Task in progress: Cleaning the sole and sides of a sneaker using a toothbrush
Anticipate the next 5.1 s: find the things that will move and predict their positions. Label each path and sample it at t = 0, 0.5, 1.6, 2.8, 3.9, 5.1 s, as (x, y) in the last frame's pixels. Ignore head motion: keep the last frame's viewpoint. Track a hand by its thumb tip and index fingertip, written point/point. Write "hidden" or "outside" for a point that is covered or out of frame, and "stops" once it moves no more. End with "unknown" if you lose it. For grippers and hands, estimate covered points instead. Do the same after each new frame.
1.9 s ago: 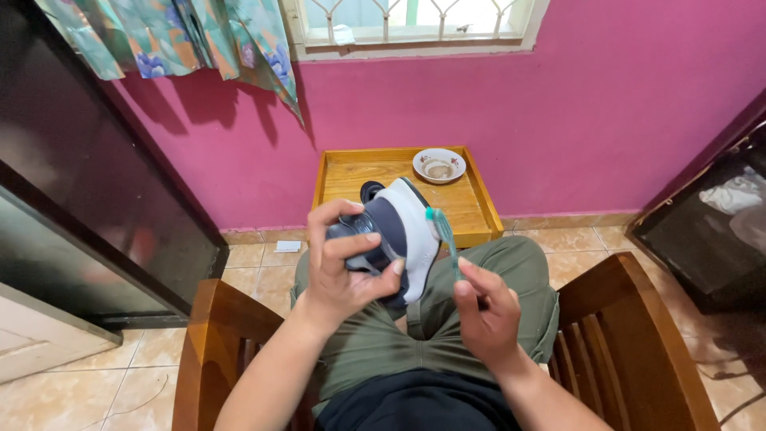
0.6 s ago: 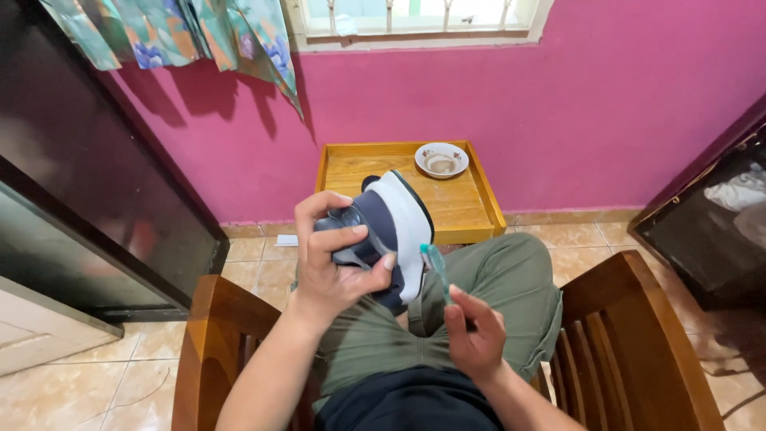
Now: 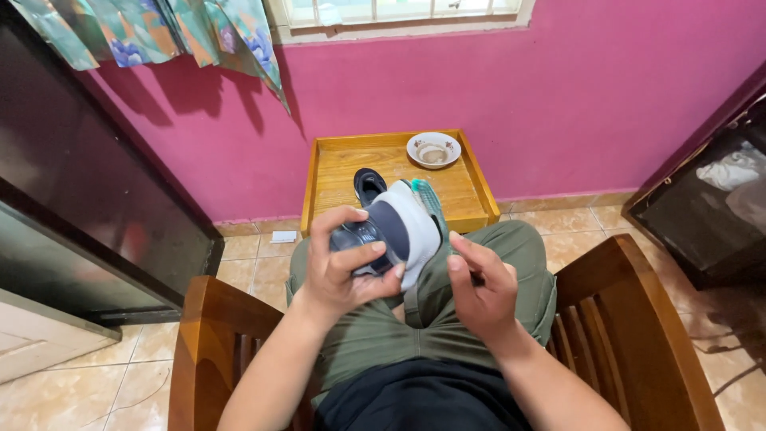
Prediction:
navy sneaker with white sole: (390, 233) (381, 230) (391, 233) (373, 235) (367, 235) (406, 267)
teal toothbrush: (443, 224) (440, 231) (438, 240) (432, 248) (418, 267) (477, 206)
left hand: (401, 265)/(374, 249) (393, 266)/(374, 251) (402, 264)/(379, 236) (387, 251)/(353, 231) (374, 232)/(332, 204) (420, 277)/(397, 215)
right hand: (455, 262)/(457, 239) (451, 263)/(449, 243) (452, 281)/(450, 256) (442, 283)/(446, 262) (433, 297)/(428, 274) (530, 206)/(507, 191)

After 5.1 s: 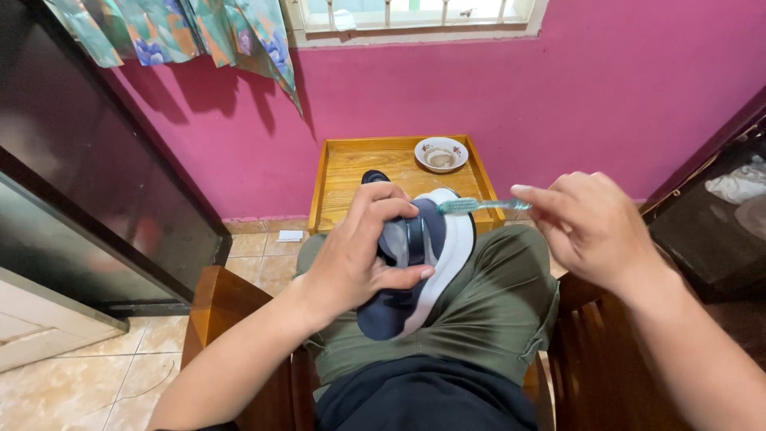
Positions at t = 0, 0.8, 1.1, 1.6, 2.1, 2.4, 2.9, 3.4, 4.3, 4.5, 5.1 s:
navy sneaker with white sole: (416, 260) (408, 273) (405, 276) (439, 268) (448, 262) (423, 270) (384, 290) (382, 299) (396, 285) stops
teal toothbrush: (488, 205) (439, 244) (455, 213) (505, 247) (514, 249) (493, 257) (483, 225) (440, 275) (441, 278) (457, 261) (463, 259)
left hand: (430, 271)/(410, 209) (425, 284)/(386, 220) (419, 283)/(383, 223) (433, 264)/(400, 220) (441, 300)/(394, 234) (436, 314)/(410, 279) (404, 292)/(371, 272) (381, 263)/(379, 267) (395, 251)/(395, 254) stops
right hand: (540, 207)/(518, 191) (476, 229)/(451, 223) (502, 205)/(474, 196) (481, 336)/(489, 272) (463, 318)/(495, 288) (442, 326)/(478, 287) (500, 235)/(495, 215) (465, 277)/(456, 271) (471, 277)/(463, 272) (479, 268)/(473, 262) (486, 262)/(482, 259)

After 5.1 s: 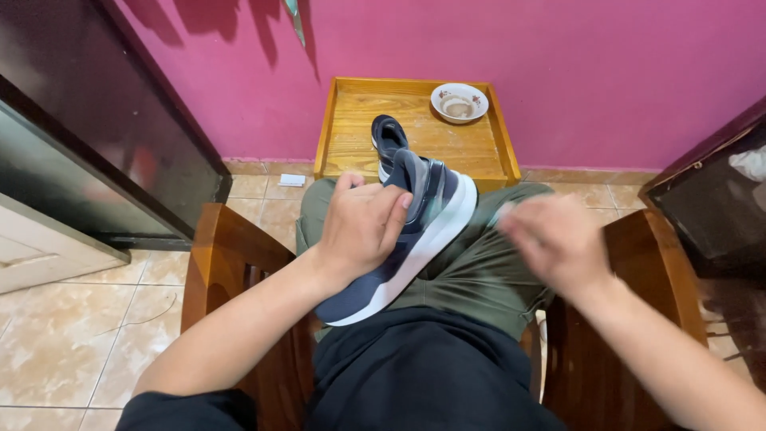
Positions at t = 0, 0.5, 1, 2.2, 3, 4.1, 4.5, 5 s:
navy sneaker with white sole: (407, 242) (410, 239) (410, 230) (433, 235) (428, 256) (460, 211) (453, 206) (443, 202)
teal toothbrush: (479, 217) (465, 235) (487, 211) (464, 244) (479, 227) (502, 203) (480, 232) (479, 236)
left hand: (406, 198)/(404, 207) (409, 198)/(405, 207) (405, 185)/(402, 197) (441, 191)/(423, 192) (450, 204)/(423, 214) (450, 187)/(449, 170) (444, 187)/(439, 170) (437, 180)/(431, 163)
right hand: (503, 221)/(500, 219) (494, 229)/(490, 227) (515, 216)/(511, 209) (495, 240)/(485, 239) (508, 221)/(501, 215) (523, 205)/(529, 201) (507, 225)/(507, 225) (504, 231)/(504, 228)

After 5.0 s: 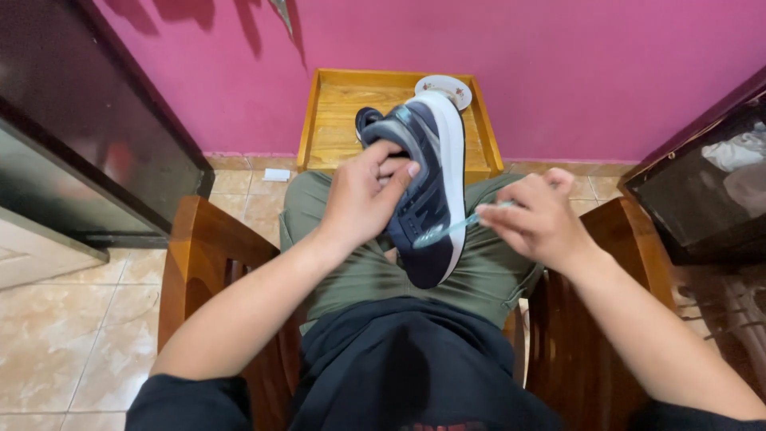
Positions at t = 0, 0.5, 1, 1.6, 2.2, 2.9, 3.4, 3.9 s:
navy sneaker with white sole: (424, 189) (420, 171) (440, 145) (417, 142) (382, 186) (378, 191) (385, 212) (399, 222)
teal toothbrush: (461, 224) (510, 165) (511, 240) (569, 117) (437, 203) (434, 190) (471, 193) (458, 223)
left hand: (417, 166)/(411, 150) (383, 151)/(379, 134) (392, 142)/(389, 127) (382, 152)/(361, 198) (403, 226)/(400, 223) (408, 226)/(400, 235) (406, 237)/(403, 240) (420, 243)/(414, 250)
right hand: (484, 218)/(484, 215) (511, 188)/(506, 174) (494, 238)/(514, 182) (513, 170)/(566, 117) (442, 239)/(442, 213) (439, 234)/(439, 208) (462, 227)/(470, 202) (439, 248)/(448, 226)

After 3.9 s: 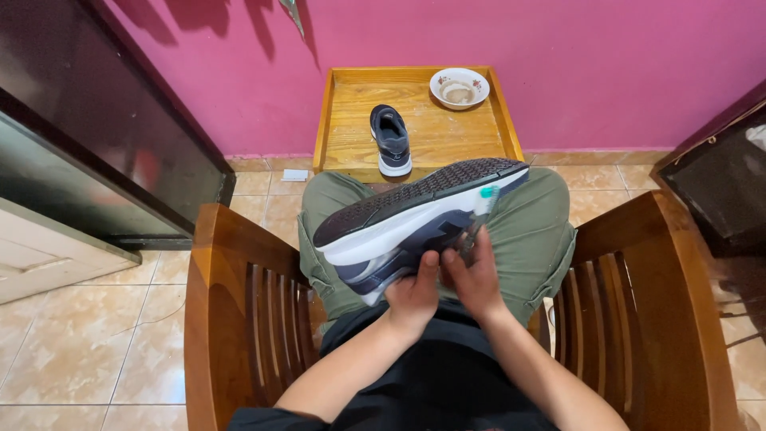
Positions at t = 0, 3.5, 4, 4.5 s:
navy sneaker with white sole: (413, 225) (389, 167) (390, 173) (385, 172)
teal toothbrush: (475, 224) (456, 155) stops
right hand: (456, 250)/(465, 227) (418, 176)/(426, 167) (418, 179)/(425, 169) (416, 182)/(424, 172)

